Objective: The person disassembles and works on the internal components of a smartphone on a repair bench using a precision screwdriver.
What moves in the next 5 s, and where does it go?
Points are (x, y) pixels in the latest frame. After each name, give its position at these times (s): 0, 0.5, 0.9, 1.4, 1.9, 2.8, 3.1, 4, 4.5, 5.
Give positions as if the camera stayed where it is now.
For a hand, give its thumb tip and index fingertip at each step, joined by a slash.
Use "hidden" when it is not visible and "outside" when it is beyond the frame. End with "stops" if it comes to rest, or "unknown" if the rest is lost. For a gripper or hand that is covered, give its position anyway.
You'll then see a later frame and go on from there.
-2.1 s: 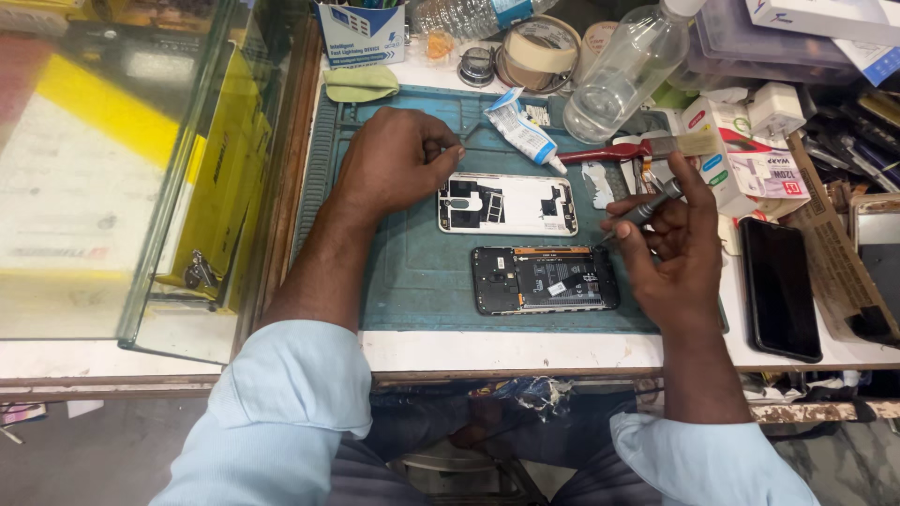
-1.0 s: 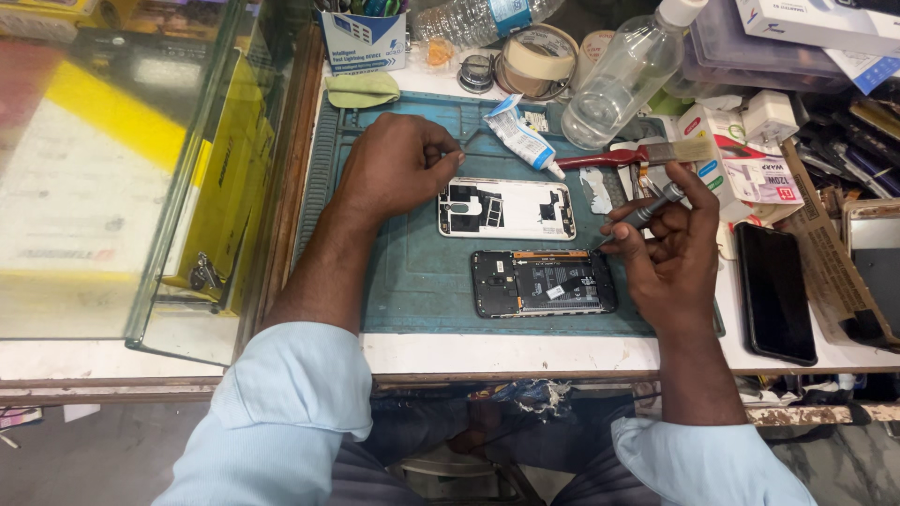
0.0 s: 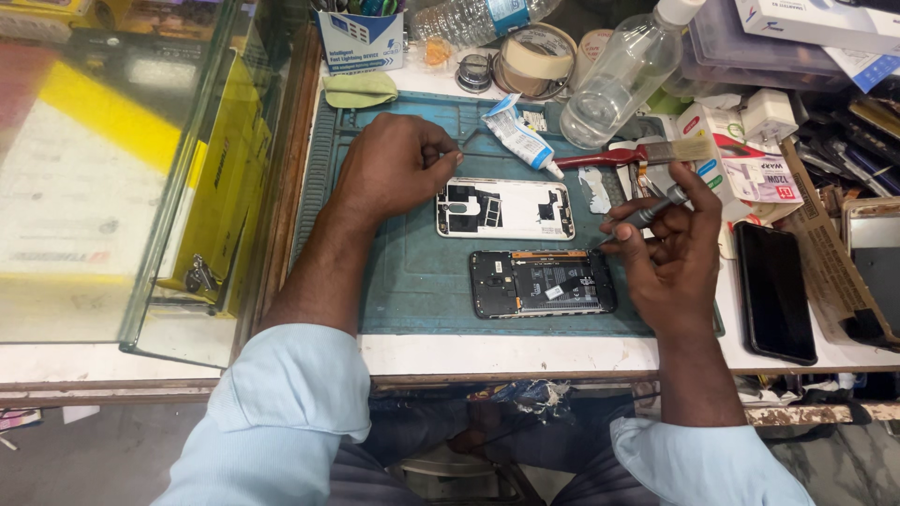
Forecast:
grey precision screwdriver: (643, 216) (631, 245) (618, 244) (593, 243) (594, 244) (587, 196) (560, 200) (547, 216) (542, 216) (536, 220)
right hand: (620, 227)/(673, 170) (612, 257)/(622, 248) (607, 259)/(605, 239) (598, 273)/(590, 240) (599, 268)/(595, 243) (574, 214)/(578, 191) (550, 215)/(563, 177) (539, 231)/(555, 171) (525, 238)/(538, 180) (521, 237)/(536, 176)

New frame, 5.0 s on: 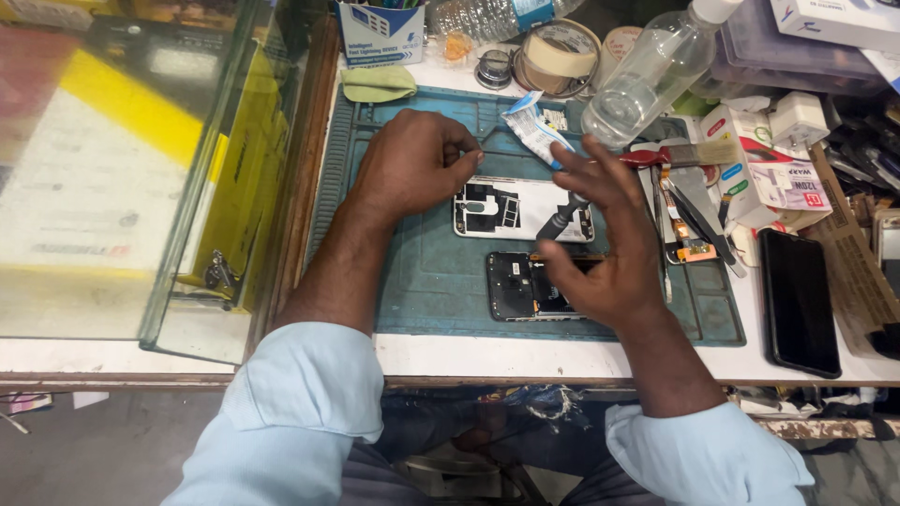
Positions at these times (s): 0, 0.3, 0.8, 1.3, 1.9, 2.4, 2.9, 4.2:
right hand: (542, 239)/(561, 177) (547, 229)/(562, 174) (555, 231)/(570, 165) (560, 232)/(572, 164) (585, 231)/(571, 159) (567, 232)/(569, 163) (573, 228)/(571, 168) (554, 235)/(582, 165)

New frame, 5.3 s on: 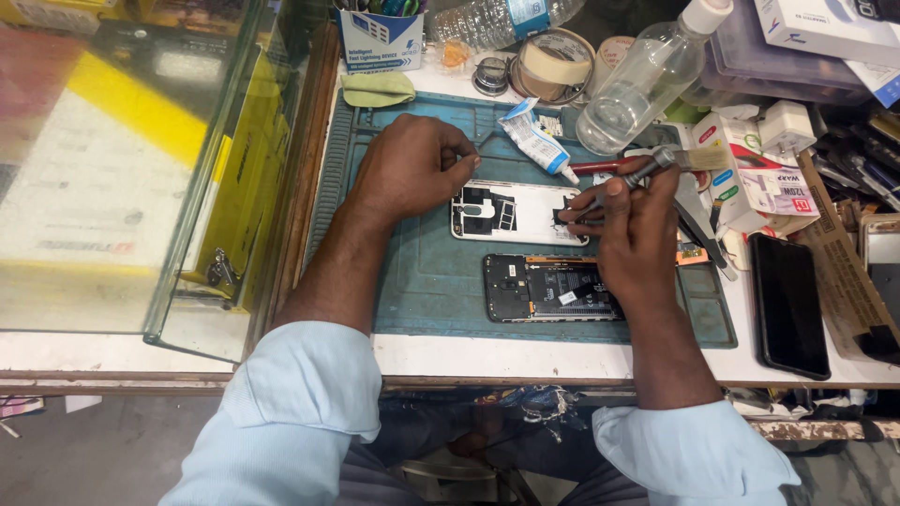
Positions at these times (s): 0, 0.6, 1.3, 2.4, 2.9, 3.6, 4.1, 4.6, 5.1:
grey precision screwdriver: (623, 183) (560, 236) (543, 236) (517, 239) (519, 238) (518, 236) (518, 237) (510, 239) (516, 228)
right hand: (614, 178)/(623, 174) (533, 259)/(577, 181) (524, 254)/(551, 201) (494, 260)/(510, 200) (489, 259)/(517, 204) (489, 260)/(513, 206) (496, 249)/(506, 201) (516, 254)/(498, 195) (511, 248)/(502, 188)

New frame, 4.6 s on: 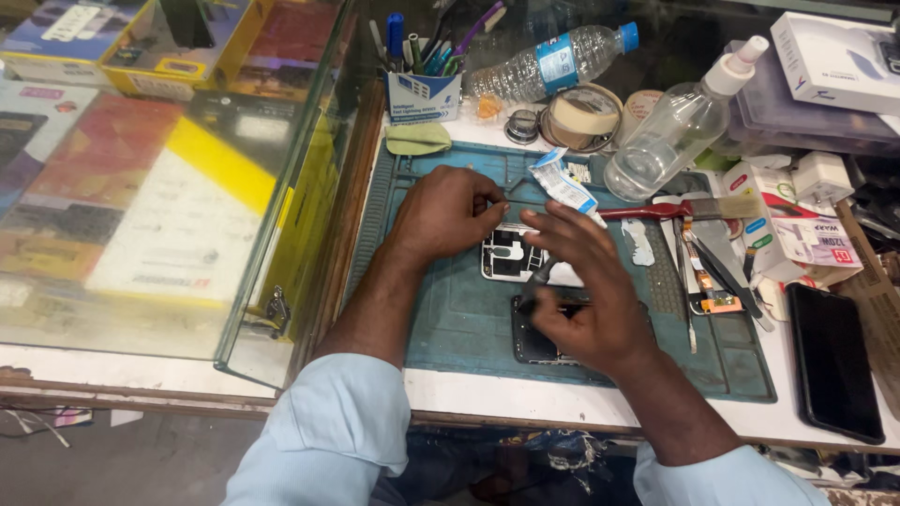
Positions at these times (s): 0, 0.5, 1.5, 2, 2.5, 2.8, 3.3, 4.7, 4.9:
left hand: (502, 213)/(500, 200) (504, 211)/(502, 199) (500, 213)/(500, 201) (501, 212)/(500, 201) (520, 244)/(513, 233) (513, 286)/(510, 268) (506, 298)/(497, 272) stops
right hand: (545, 292)/(527, 237) (540, 287)/(531, 231) (565, 285)/(522, 233) (566, 283)/(526, 243) (550, 293)/(533, 246) (528, 313)/(532, 244) (541, 295)/(535, 233) (572, 284)/(530, 238) (561, 277)/(531, 236)

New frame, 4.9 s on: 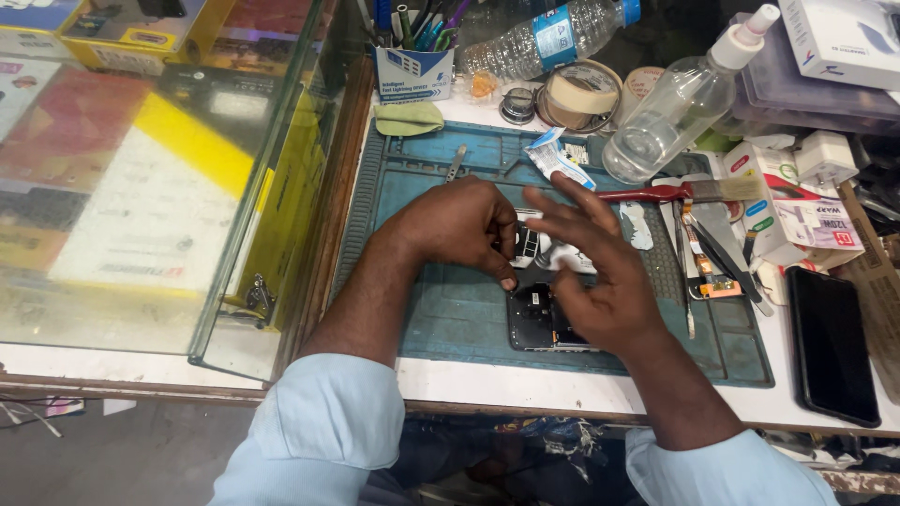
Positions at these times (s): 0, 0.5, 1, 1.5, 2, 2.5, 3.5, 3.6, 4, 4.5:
grey precision screwdriver: (540, 263) (543, 262) (544, 262) (540, 262) (546, 258) (542, 260) (539, 256) (540, 254) (573, 246) (634, 207)
left hand: (504, 290)/(498, 260) (505, 290)/(500, 260) (506, 287)/(502, 258) (507, 290)/(503, 260) (508, 289)/(504, 257) (507, 286)/(504, 256) (507, 279)/(509, 258) (507, 265)/(496, 250) (507, 263)/(500, 246) (513, 232)/(496, 220)
right hand: (559, 265)/(527, 223) (564, 264)/(528, 224) (570, 265)/(529, 228) (552, 274)/(527, 228) (540, 264)/(534, 222) (549, 271)/(538, 218) (524, 282)/(532, 209) (535, 282)/(541, 203) (555, 265)/(587, 184) (611, 209)/(628, 199)

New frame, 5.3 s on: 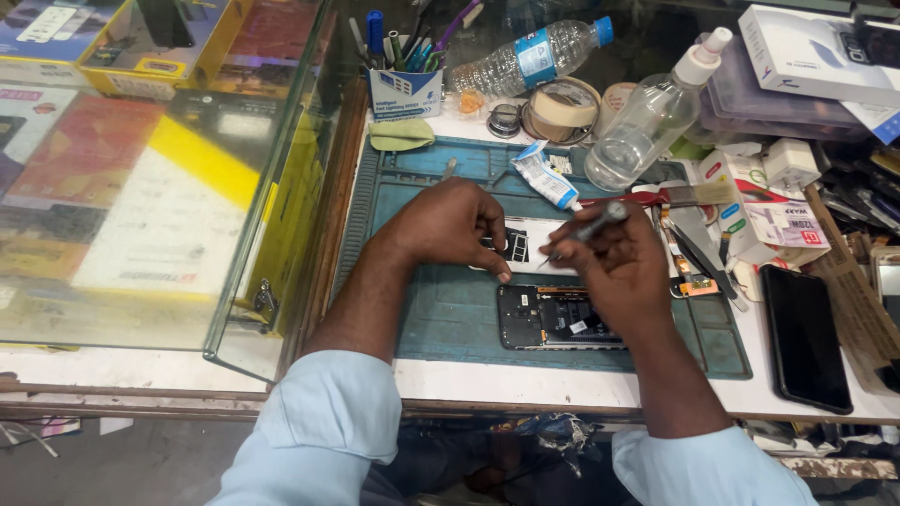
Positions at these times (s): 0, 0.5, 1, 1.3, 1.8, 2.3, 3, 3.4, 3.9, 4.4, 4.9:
grey precision screwdriver: (585, 231) (537, 250) (535, 251) (535, 252) (530, 256) (521, 253) (521, 249) (522, 247) (521, 245) (521, 247) (561, 227)
left hand: (498, 284)/(490, 251) (491, 284)/(480, 256) (490, 289)/(478, 261) (491, 292)/(480, 261) (491, 292)/(480, 261) (492, 261)/(484, 253) (500, 253)/(483, 245) (494, 250)/(484, 242) (497, 251)/(486, 244) (511, 242)/(482, 245) (504, 246)/(484, 242)
right hand: (562, 243)/(581, 211) (523, 269)/(538, 218) (518, 272)/(535, 221) (517, 273)/(536, 224) (513, 275)/(526, 224) (535, 270)/(514, 215) (545, 261)/(515, 205) (518, 262)/(514, 210) (523, 262)/(515, 214) (509, 271)/(518, 206) (548, 245)/(587, 166)

